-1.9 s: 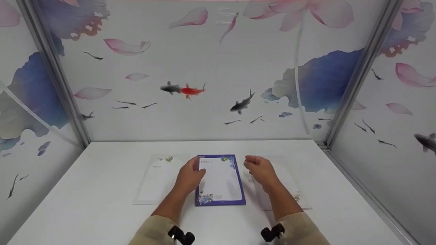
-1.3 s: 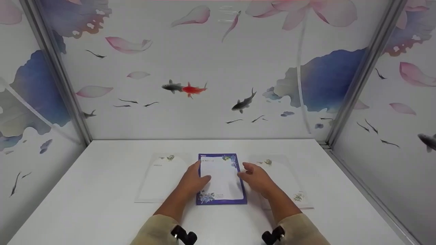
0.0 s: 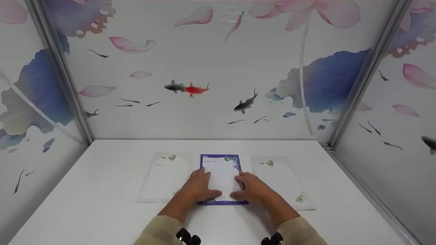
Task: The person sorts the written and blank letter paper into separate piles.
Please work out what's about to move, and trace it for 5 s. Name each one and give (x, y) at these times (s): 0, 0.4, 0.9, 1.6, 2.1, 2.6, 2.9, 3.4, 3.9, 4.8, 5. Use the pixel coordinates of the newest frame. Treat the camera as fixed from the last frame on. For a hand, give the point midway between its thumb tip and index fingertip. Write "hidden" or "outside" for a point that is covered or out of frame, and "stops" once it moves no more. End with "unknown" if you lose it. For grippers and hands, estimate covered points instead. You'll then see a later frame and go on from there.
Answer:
blue-bordered letter paper with writing: (222, 178) (222, 179) (223, 180) (225, 178) (209, 173) (183, 176) (172, 177) (167, 179) stops
left hand: (219, 182) (217, 179) (216, 176) (206, 168) (191, 164) (167, 168) (157, 169) (153, 171) (156, 163) (204, 162) (210, 162)
right hand: (235, 185) (236, 185) (239, 181) (247, 172) (234, 169) (210, 171) (200, 172) (194, 176) (198, 172) (246, 164) (251, 164)

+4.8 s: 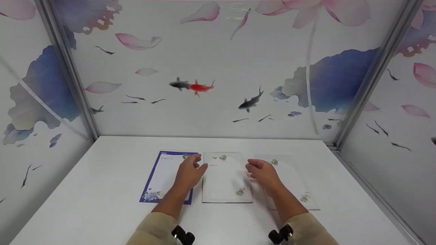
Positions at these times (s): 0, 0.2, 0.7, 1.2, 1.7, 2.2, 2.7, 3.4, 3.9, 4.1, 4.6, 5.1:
left hand: (208, 160) (215, 160) (216, 166) (220, 172) (222, 180) (221, 181) (222, 181) (223, 182) (216, 173) (211, 168) (209, 168) (205, 167)
right hand: (250, 163) (255, 163) (252, 166) (246, 172) (242, 182) (242, 184) (242, 184) (242, 185) (246, 177) (250, 173) (250, 171) (248, 170)

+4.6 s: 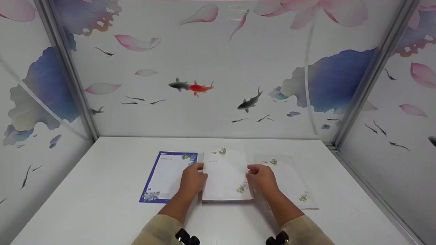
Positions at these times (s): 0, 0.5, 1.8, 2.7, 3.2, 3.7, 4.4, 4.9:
white floral letter paper with writing: (226, 173) (222, 171) (173, 174) (171, 177) stops
left hand: (209, 169) (204, 167) (156, 168) (155, 168) (178, 162) (202, 160) (211, 166) (216, 172)
right hand: (249, 171) (247, 170) (199, 174) (197, 174) (214, 166) (245, 163) (248, 167) (243, 171)

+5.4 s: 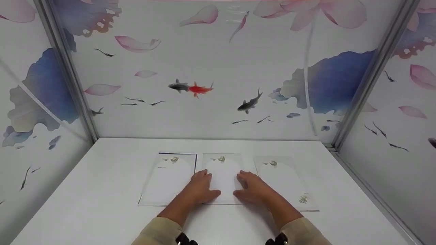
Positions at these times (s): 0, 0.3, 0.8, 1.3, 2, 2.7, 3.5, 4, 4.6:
blank white floral letter paper: (225, 178) (225, 178) (225, 179) (225, 179) (225, 173) (237, 170) (282, 181) (285, 183) (286, 183)
left hand: (219, 182) (219, 182) (218, 183) (218, 182) (207, 169) (218, 167) (263, 179) (265, 180) (264, 177)
right hand: (237, 183) (237, 183) (238, 185) (239, 184) (247, 172) (262, 168) (306, 180) (311, 181) (308, 175)

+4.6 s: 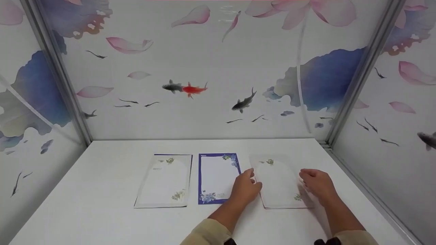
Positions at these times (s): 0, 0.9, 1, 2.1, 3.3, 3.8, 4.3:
left hand: (260, 175) (217, 164) (214, 163) (204, 167) (216, 182) (216, 182) (214, 179)
right hand: (303, 172) (257, 162) (255, 161) (245, 169) (233, 186) (234, 185) (238, 182)

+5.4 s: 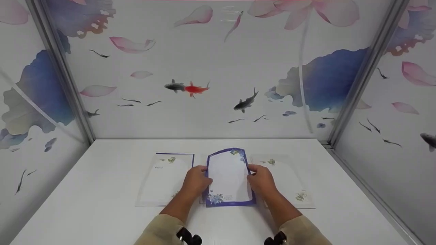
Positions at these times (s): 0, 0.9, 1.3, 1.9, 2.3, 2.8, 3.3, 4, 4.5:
blank blue-bordered letter paper: (229, 177) (261, 173) (277, 178) (282, 183) stops
left hand: (212, 173) (243, 172) (260, 178) (265, 181) (265, 180) (261, 174) (229, 165) (208, 165) (211, 169)
right hand: (251, 171) (281, 168) (297, 172) (299, 175) (300, 174) (290, 167) (265, 162) (245, 165) (241, 174)

